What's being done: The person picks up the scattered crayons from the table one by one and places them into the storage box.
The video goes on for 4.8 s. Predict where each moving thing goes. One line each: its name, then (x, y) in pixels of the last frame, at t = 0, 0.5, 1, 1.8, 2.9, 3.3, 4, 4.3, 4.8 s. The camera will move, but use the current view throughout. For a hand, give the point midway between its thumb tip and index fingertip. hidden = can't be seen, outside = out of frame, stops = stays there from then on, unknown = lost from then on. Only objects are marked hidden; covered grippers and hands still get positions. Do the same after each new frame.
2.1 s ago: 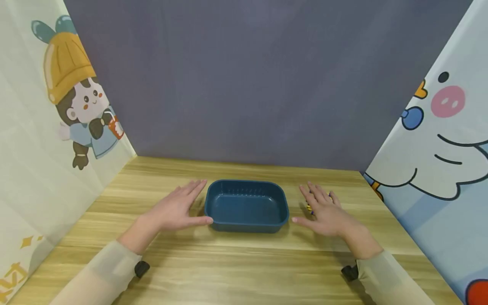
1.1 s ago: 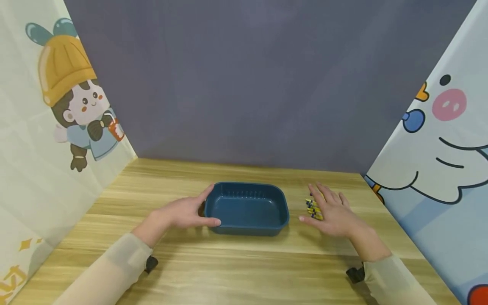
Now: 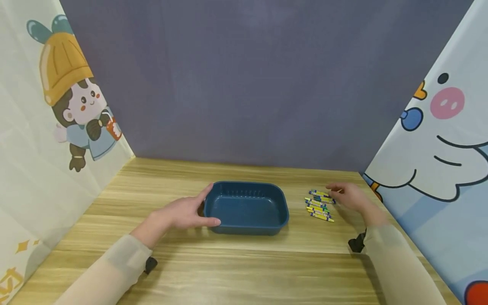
blue crayon with yellow wrapper: (321, 192) (321, 193) (321, 193) (325, 188) (251, 181) (229, 187) (225, 197) stops
right hand: (332, 192) (330, 195) (332, 196) (332, 190) (256, 183) (234, 189) (229, 198) (230, 202) (232, 202)

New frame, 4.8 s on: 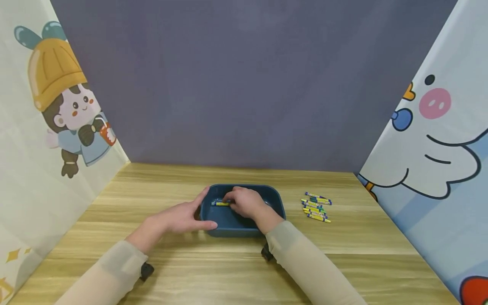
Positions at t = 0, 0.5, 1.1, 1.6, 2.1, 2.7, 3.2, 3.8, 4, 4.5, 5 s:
yellow crayon with yellow wrapper: (319, 218) (319, 218) (319, 218) (319, 218) (319, 218) (318, 218) (319, 221) (313, 215) (306, 208) (274, 197) (237, 197)
right hand: (228, 205) (227, 205) (231, 195) (285, 185) (317, 209) (325, 222) (324, 226) (319, 219) (312, 211) (281, 200) (242, 199)

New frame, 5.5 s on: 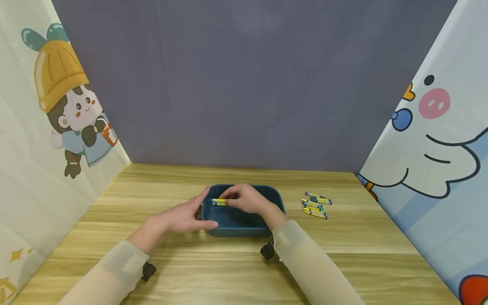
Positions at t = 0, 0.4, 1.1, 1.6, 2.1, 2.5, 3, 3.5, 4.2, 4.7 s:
yellow crayon with yellow wrapper: (315, 214) (315, 214) (315, 214) (315, 214) (315, 214) (315, 214) (315, 214) (318, 220) (304, 205) (274, 195)
right hand: (224, 202) (225, 208) (226, 209) (225, 205) (256, 193) (304, 201) (324, 219) (326, 224) (312, 209) (282, 199)

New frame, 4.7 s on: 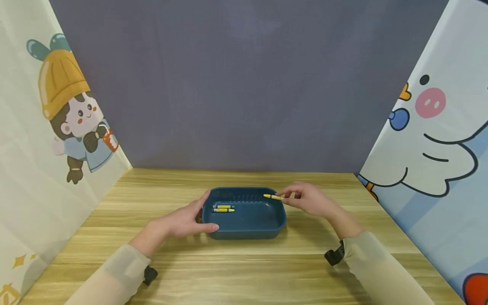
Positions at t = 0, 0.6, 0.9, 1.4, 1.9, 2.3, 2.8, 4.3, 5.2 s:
yellow crayon with yellow wrapper: (274, 197) (239, 199) (232, 200) (221, 205) (222, 213) stops
right hand: (283, 200) (246, 201) (237, 203) (226, 207) (227, 213) (226, 215) (226, 216) (306, 190) (321, 197)

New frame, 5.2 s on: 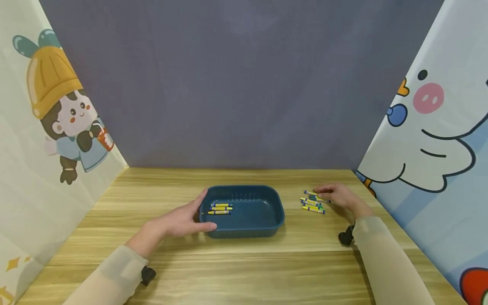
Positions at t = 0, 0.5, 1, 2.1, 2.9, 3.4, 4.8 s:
blue crayon with yellow wrapper: (313, 193) (314, 194) (309, 188) (263, 194) (221, 205) (218, 212) (219, 215)
right hand: (319, 194) (320, 194) (314, 189) (266, 193) (224, 205) (219, 212) (221, 215)

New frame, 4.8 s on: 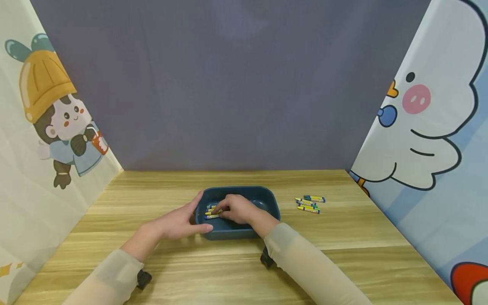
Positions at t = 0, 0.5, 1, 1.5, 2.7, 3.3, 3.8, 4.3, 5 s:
teal crayon with yellow wrapper: (314, 197) (314, 197) (314, 197) (314, 197) (314, 198) (316, 194) (299, 190) (271, 189) (223, 199)
right hand: (217, 216) (218, 208) (260, 186) (309, 186) (321, 198) (322, 197) (306, 192) (278, 190) (229, 201)

